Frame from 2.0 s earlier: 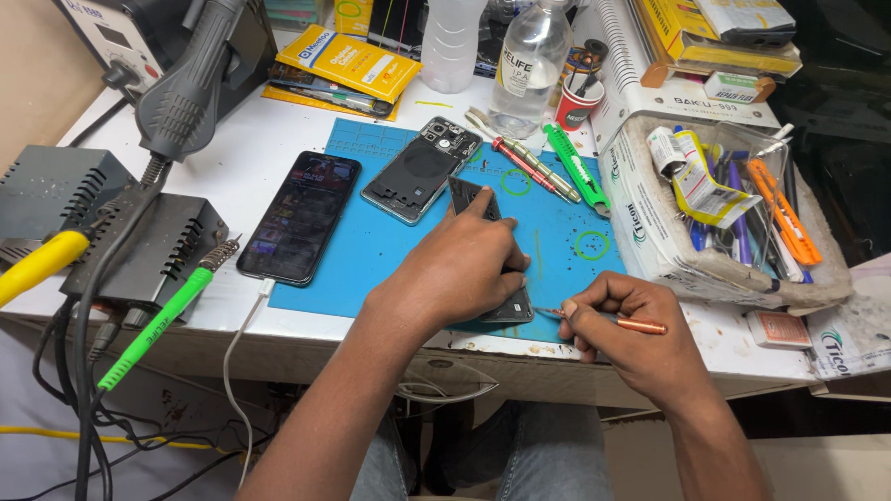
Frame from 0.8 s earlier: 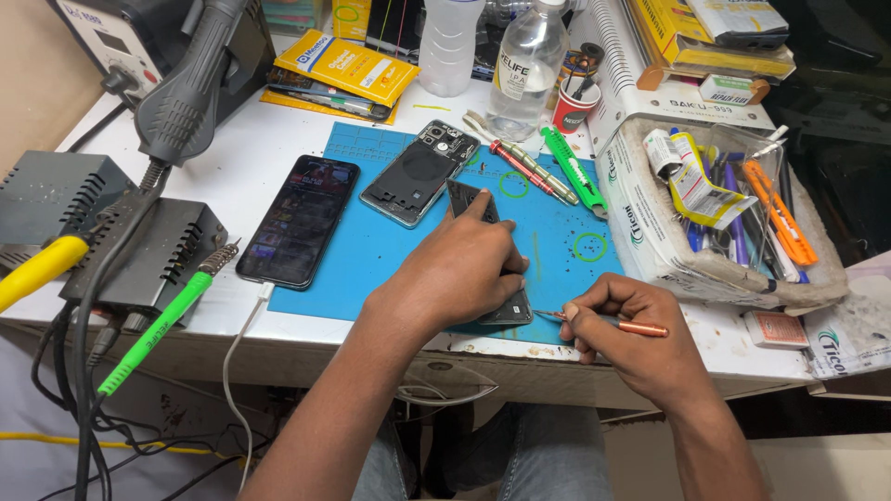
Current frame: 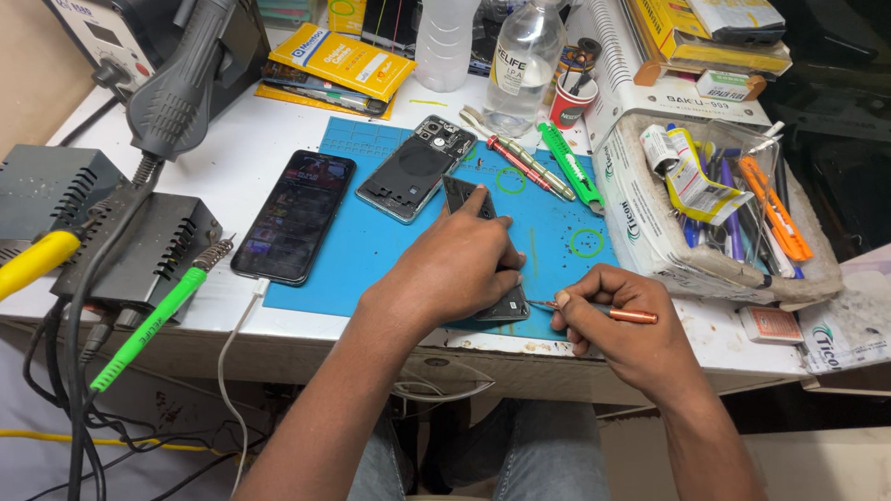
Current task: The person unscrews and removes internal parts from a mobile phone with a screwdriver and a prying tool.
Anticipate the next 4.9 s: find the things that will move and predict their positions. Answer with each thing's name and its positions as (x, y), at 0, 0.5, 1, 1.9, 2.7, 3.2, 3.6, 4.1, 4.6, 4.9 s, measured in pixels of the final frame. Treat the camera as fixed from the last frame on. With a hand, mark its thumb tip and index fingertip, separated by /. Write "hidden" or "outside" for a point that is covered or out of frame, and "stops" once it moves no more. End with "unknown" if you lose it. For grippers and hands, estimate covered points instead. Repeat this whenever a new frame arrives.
left hand: (509, 284)/(512, 266) (511, 283)/(512, 265) (509, 283)/(511, 267) (509, 282)/(511, 265) (511, 282)/(513, 264) (511, 283)/(512, 267) (510, 284)/(510, 268) (506, 280)/(513, 266) (512, 269)/(523, 230) (499, 238)/(432, 175)

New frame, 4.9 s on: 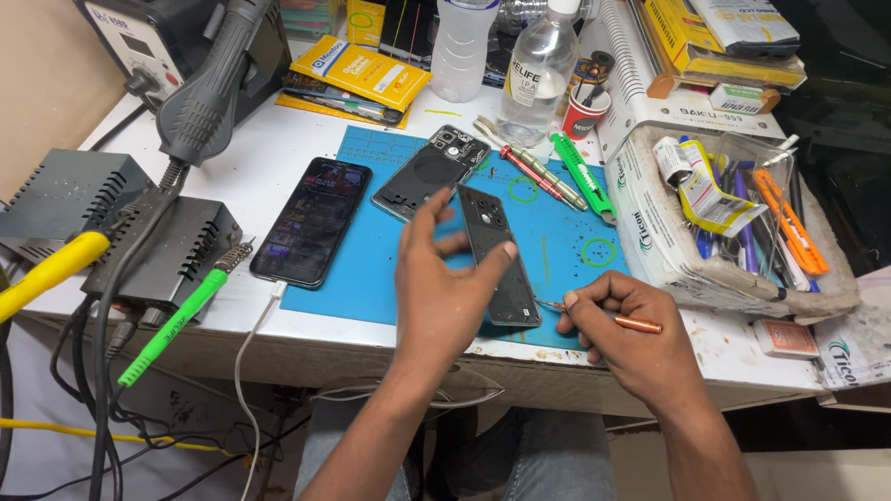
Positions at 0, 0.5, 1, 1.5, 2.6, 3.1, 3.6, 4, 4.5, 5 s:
phone back cover: (497, 257) (501, 261) (499, 260) (498, 261) (453, 241) (521, 252) (509, 248) (504, 246) (500, 245) (491, 240)
copper-handled precision blade tool: (601, 316) (605, 317) (601, 312) (601, 313) (643, 315) (654, 318) (613, 300) (577, 301) (616, 315) (625, 313)
left hand: (513, 247)/(448, 184) (507, 273)/(439, 186) (507, 274)/(439, 187) (507, 274)/(439, 186) (451, 243)/(537, 214) (494, 235)/(499, 236) (514, 260)/(468, 199) (511, 261)/(466, 196) (505, 258)/(458, 197) (486, 249)/(464, 181)
right hand: (573, 302)/(572, 314) (576, 303)/(575, 315) (576, 299)/(573, 311) (573, 300)/(571, 312) (620, 292)/(615, 300) (619, 293)/(598, 286) (571, 288)/(571, 272) (547, 285)/(556, 274) (588, 296)/(599, 283) (590, 297)/(579, 274)

